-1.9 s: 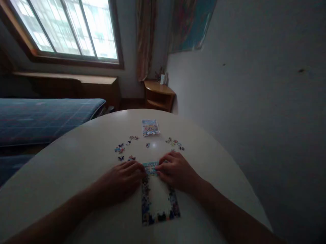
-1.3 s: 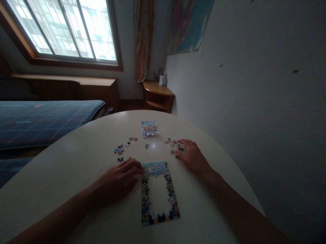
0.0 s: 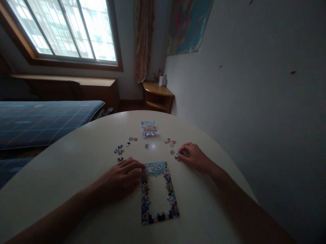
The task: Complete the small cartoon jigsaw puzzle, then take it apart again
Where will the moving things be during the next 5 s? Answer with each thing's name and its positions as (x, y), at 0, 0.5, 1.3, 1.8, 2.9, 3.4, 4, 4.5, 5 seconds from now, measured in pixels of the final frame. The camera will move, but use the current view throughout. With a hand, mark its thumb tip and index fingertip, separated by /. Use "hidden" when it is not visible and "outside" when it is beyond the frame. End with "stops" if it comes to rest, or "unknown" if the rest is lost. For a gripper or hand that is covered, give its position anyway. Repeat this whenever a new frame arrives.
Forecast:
partly assembled cartoon jigsaw puzzle: (158, 192) (158, 192) (158, 192) (158, 192) (158, 192) (158, 192) (158, 192) (159, 191) (156, 182)
light blue puzzle piece: (177, 157) (176, 157) (162, 164) (152, 168) (149, 170) (150, 171) hidden hidden hidden
left hand: (137, 180)/(146, 177) (137, 180)/(147, 178) (138, 180)/(147, 178) (138, 179)/(147, 178) (139, 179)/(147, 178) (139, 179)/(148, 178) (139, 179)/(148, 178) (138, 184)/(150, 178) (138, 178)/(148, 170)
right hand: (179, 156)/(180, 153) (177, 157)/(175, 152) (161, 164)/(159, 163) (153, 166)/(152, 165) (151, 169)/(147, 164) (153, 173)/(149, 169) (153, 175)/(148, 172) (170, 174)/(164, 170) (174, 208)/(159, 164)

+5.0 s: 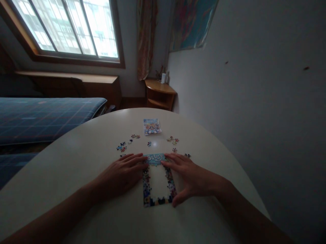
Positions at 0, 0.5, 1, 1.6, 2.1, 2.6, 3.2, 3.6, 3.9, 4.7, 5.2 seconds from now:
dark blue puzzle piece: (123, 156) (123, 156) (123, 156) (124, 164) (125, 164) (125, 164) (126, 163) (126, 161) (125, 164) stops
left hand: (140, 175)/(150, 167) (144, 187)/(151, 163) (130, 159)/(131, 153) (123, 157)/(125, 157) (123, 156)/(124, 155) (120, 155)/(123, 154) (123, 164)/(125, 163) (124, 162)/(122, 161) (118, 151)/(118, 147) (123, 151)/(123, 151) (124, 152)/(124, 152)
right hand: (176, 205)/(161, 162) (172, 185)/(166, 154) (184, 158)/(181, 149) (183, 151)/(180, 151) (182, 151)/(179, 151) (182, 152)/(178, 151) (182, 153)/(178, 152) (182, 154)/(178, 153) (182, 155)/(178, 154) stops

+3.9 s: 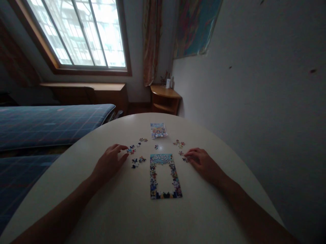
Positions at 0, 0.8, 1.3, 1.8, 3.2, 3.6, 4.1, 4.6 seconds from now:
red patterned puzzle piece: (131, 152) (131, 153) (135, 156) (145, 152) (160, 164) (162, 166) stops
left hand: (128, 153)/(128, 150) (132, 153)/(132, 154) (133, 155)/(133, 155) (143, 151)/(144, 152) (154, 162)/(158, 159) (158, 165)/(161, 166) (159, 168)/(162, 169) (160, 169)/(162, 170)
right hand: (188, 158)/(185, 157) (187, 159)/(183, 156) (187, 160)/(184, 157) (181, 154)/(177, 153) (166, 167)/(165, 166) (165, 168)/(162, 166) (165, 169)/(165, 167) (164, 168)/(164, 169)

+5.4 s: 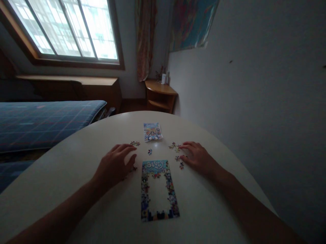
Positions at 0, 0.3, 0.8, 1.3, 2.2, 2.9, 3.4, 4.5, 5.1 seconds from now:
orange patterned puzzle piece: (138, 144) (137, 146) (137, 150) (136, 154) (139, 155) (155, 174) (156, 177) (156, 179) (157, 182)
left hand: (135, 155)/(136, 151) (135, 155)/(141, 144) (136, 156)/(139, 152) (135, 156)/(137, 156) (138, 157)/(139, 155) (154, 172)/(153, 174) (154, 179)/(154, 180) (153, 182)/(156, 184) (134, 158)/(133, 147)
right hand: (182, 156)/(179, 148) (179, 154)/(177, 147) (178, 155)/(176, 148) (178, 155)/(176, 148) (179, 153)/(176, 147) (157, 178)/(159, 174) (157, 181)/(157, 176) (160, 183)/(158, 177) (174, 160)/(173, 147)

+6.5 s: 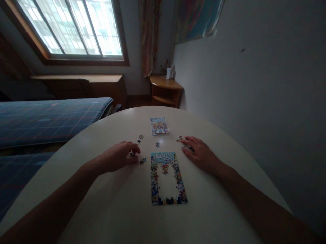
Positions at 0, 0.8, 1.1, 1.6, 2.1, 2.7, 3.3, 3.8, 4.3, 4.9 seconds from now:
blue and white puzzle piece: (157, 144) (157, 144) (157, 144) (157, 144) (156, 145) (147, 147) (160, 163) (166, 172) (167, 182) (166, 183)
left hand: (138, 160)/(139, 155) (135, 146)/(137, 144) (139, 150)/(139, 147) (140, 147)/(140, 149) (153, 154)/(159, 147) (145, 148)/(148, 145) (159, 165)/(159, 162) (166, 173)/(165, 168) (160, 170)/(161, 165) (136, 157)/(137, 147)
right hand: (183, 150)/(180, 142) (183, 150)/(181, 142) (184, 150)/(181, 142) (183, 150)/(181, 141) (183, 150)/(180, 142) (183, 150)/(180, 142) (183, 148)/(180, 142) (169, 178)/(167, 173) (171, 184)/(170, 181) (176, 169)/(175, 167)

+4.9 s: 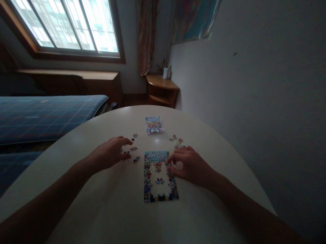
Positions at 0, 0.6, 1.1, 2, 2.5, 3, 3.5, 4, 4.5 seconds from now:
dark multicolored puzzle piece: (185, 148) (185, 148) (185, 148) (185, 148) (183, 149) (181, 153) (159, 164) stops
left hand: (130, 155)/(131, 145) (127, 157)/(127, 154) (125, 155)/(124, 154) (126, 154)/(128, 149) (129, 152)/(129, 149) (137, 153)/(137, 150) (151, 167)/(155, 166) (155, 170)/(157, 167) (155, 167)/(155, 166)
right hand: (169, 167)/(168, 165) (185, 150)/(184, 149) (188, 145)/(187, 145) (185, 149)/(184, 147) (186, 150)/(185, 149) (183, 153)/(182, 152) (161, 166)/(158, 166) (160, 167)/(158, 165) (161, 167)/(159, 162)

